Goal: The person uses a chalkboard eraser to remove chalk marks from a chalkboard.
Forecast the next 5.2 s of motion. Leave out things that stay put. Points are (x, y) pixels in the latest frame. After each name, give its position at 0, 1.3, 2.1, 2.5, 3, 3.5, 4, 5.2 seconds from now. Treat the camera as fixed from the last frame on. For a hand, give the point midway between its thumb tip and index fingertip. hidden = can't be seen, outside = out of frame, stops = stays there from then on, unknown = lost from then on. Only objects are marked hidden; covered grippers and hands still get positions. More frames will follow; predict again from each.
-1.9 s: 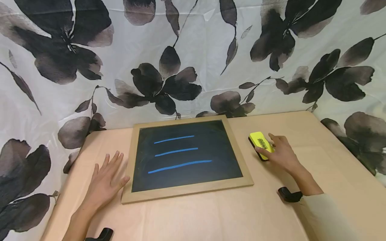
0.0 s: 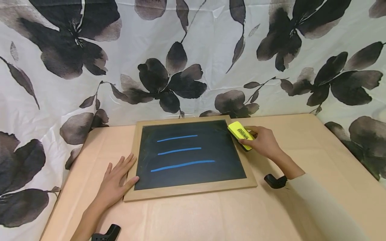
yellow chalkboard eraser: (241, 135) (216, 133) (205, 133) (198, 132) (186, 133) (176, 133) (164, 135) (178, 134)
right hand: (248, 134) (220, 133) (209, 132) (201, 132) (190, 132) (180, 133) (167, 135) (183, 134)

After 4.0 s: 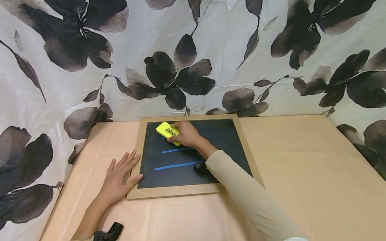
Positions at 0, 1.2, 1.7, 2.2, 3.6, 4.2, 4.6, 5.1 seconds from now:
yellow chalkboard eraser: (169, 133) (184, 132) (210, 131) (218, 132) (198, 131) (179, 132) (170, 134) (167, 136)
right hand: (173, 133) (189, 131) (214, 131) (221, 132) (201, 131) (181, 132) (173, 133) (169, 136)

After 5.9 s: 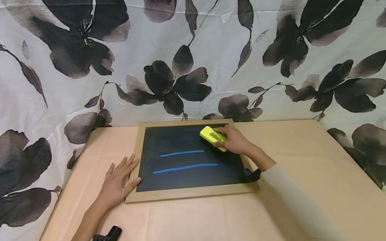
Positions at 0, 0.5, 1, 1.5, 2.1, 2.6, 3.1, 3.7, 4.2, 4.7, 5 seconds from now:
yellow chalkboard eraser: (214, 138) (223, 144) (222, 145) (219, 145) (211, 144) (209, 144) (205, 145) (195, 144) (181, 144) (168, 145) (161, 146)
right hand: (217, 137) (227, 143) (225, 144) (223, 144) (215, 143) (212, 144) (208, 144) (198, 143) (185, 143) (171, 145) (165, 146)

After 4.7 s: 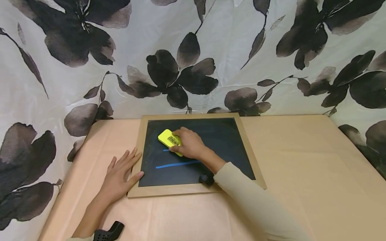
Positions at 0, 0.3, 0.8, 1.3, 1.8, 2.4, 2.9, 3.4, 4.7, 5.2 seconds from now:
yellow chalkboard eraser: (172, 142) (165, 143) (166, 145) (197, 144) (225, 141) (228, 141) (212, 141) (192, 140) (164, 144) (176, 144)
right hand: (175, 142) (169, 143) (169, 146) (200, 144) (229, 141) (233, 142) (217, 141) (197, 141) (168, 145) (181, 145)

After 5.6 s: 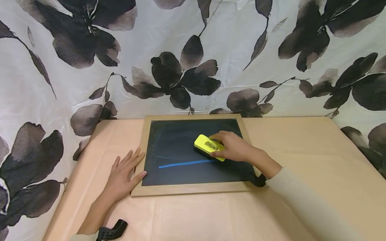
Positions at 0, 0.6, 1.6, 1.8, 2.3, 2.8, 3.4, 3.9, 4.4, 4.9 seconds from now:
yellow chalkboard eraser: (210, 147) (232, 159) (213, 158) (208, 158) (185, 157) (170, 159) (158, 161) (165, 165) (189, 161) (227, 159)
right hand: (214, 147) (235, 159) (217, 158) (211, 158) (189, 157) (174, 159) (162, 163) (169, 166) (193, 162) (231, 159)

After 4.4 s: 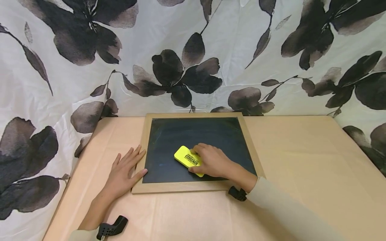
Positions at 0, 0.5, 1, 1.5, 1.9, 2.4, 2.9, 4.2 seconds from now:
yellow chalkboard eraser: (190, 161) (228, 158) (238, 160) (234, 159) (223, 159) (201, 160) (173, 164) (192, 143)
right hand: (194, 161) (232, 159) (242, 160) (236, 161) (226, 161) (202, 162) (175, 166) (196, 141)

